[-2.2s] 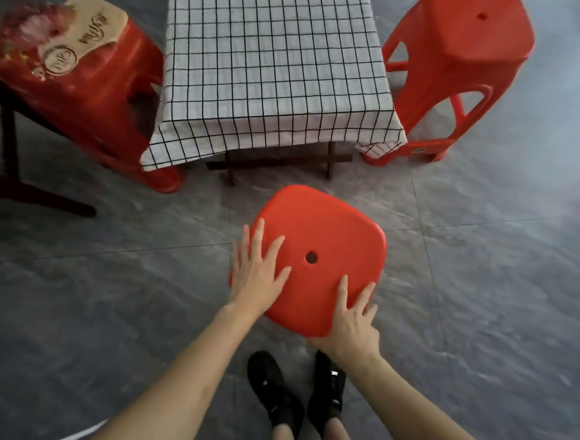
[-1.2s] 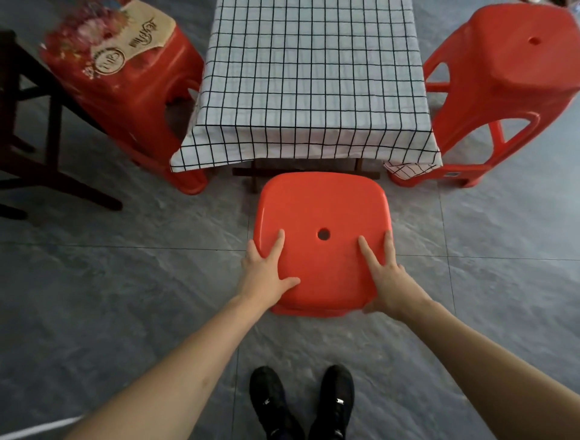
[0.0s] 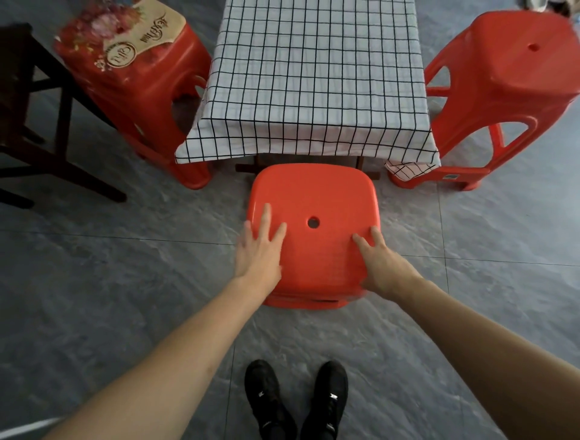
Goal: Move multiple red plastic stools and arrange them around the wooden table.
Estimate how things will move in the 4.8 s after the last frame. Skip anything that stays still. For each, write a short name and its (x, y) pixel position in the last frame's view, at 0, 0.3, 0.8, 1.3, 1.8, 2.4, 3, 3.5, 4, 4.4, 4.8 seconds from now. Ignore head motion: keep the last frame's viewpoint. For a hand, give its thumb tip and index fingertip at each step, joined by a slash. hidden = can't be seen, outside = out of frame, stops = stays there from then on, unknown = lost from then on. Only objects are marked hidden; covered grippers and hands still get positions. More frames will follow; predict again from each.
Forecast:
red stool with floral printed seat: (138, 73) (138, 73) (138, 73) (138, 73) (138, 73) (138, 73) (138, 73) (138, 73) (138, 73) (138, 53) (131, 48)
left hand: (283, 266)/(283, 216) (311, 253)/(308, 187) unknown
right hand: (364, 281)/(355, 237) (400, 221)/(396, 161) unknown

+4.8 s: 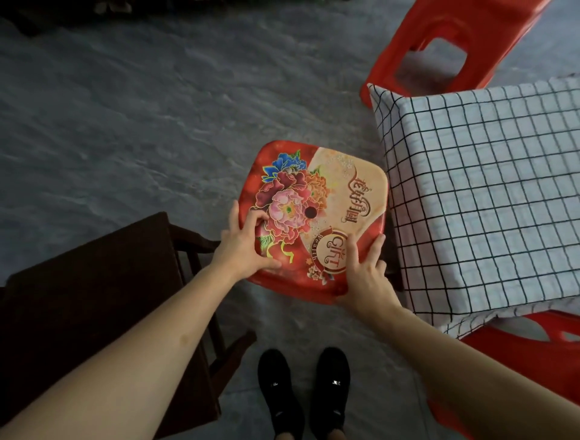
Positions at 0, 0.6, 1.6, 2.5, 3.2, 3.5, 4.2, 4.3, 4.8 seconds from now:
red stool with floral printed seat: (311, 218) (281, 228) (307, 212) (315, 248) (315, 248) (315, 248) hidden hidden hidden
left hand: (281, 266)/(267, 218) (280, 284)/(246, 234) (299, 259)/(270, 208) unknown
right hand: (324, 299)/(355, 230) (340, 279)/(330, 218) (361, 254)/(357, 202) unknown

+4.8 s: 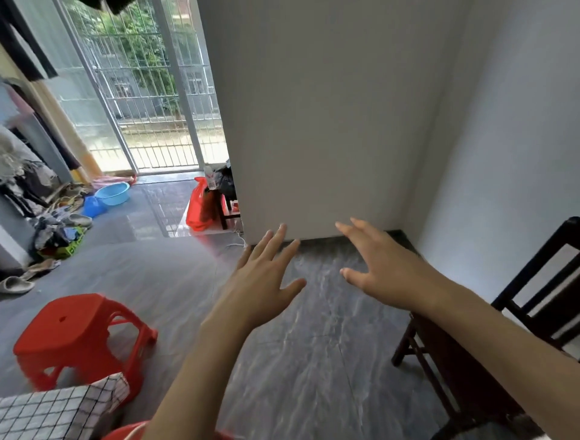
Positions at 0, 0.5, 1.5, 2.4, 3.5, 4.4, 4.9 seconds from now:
left hand: (304, 274)/(298, 234) (264, 180)/(257, 152) (212, 135)/(198, 119) (126, 136)/(109, 126) (5, 143)/outside outside outside
right hand: (339, 269)/(336, 218) (290, 175)/(288, 148) (224, 126)/(214, 113) (127, 125)/(116, 118) (3, 136)/outside outside outside

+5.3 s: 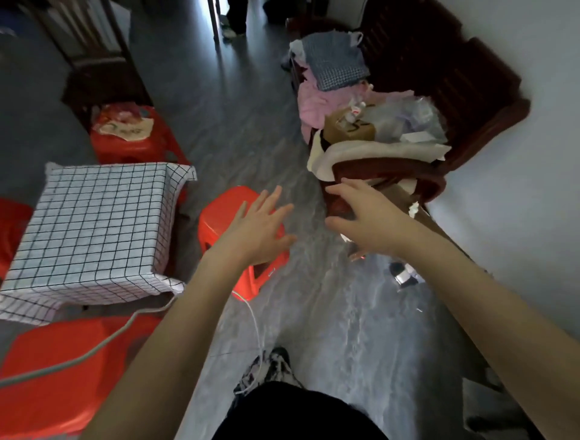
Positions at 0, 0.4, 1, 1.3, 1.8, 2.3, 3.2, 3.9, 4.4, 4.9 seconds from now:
plain red plastic stool: (237, 231) (237, 231) (237, 231) (237, 231) (237, 231) (237, 231) (243, 230) (228, 224) (226, 226) (207, 221)
left hand: (295, 236)/(293, 200) (250, 193)/(239, 166) (247, 164)/(223, 155) (233, 176)/(208, 169) (215, 160)/(192, 161) (238, 171)/(217, 176) (260, 240)/(229, 230) (258, 216)/(230, 221) (256, 215)/(223, 221) (238, 209)/(206, 215)
right hand: (325, 219)/(327, 185) (283, 172)/(277, 148) (256, 134)/(235, 124) (237, 147)/(215, 141) (225, 135)/(203, 132) (241, 144)/(220, 148) (252, 202)/(241, 195) (237, 199)/(212, 194) (257, 203)/(225, 199) (238, 195)/(205, 194)

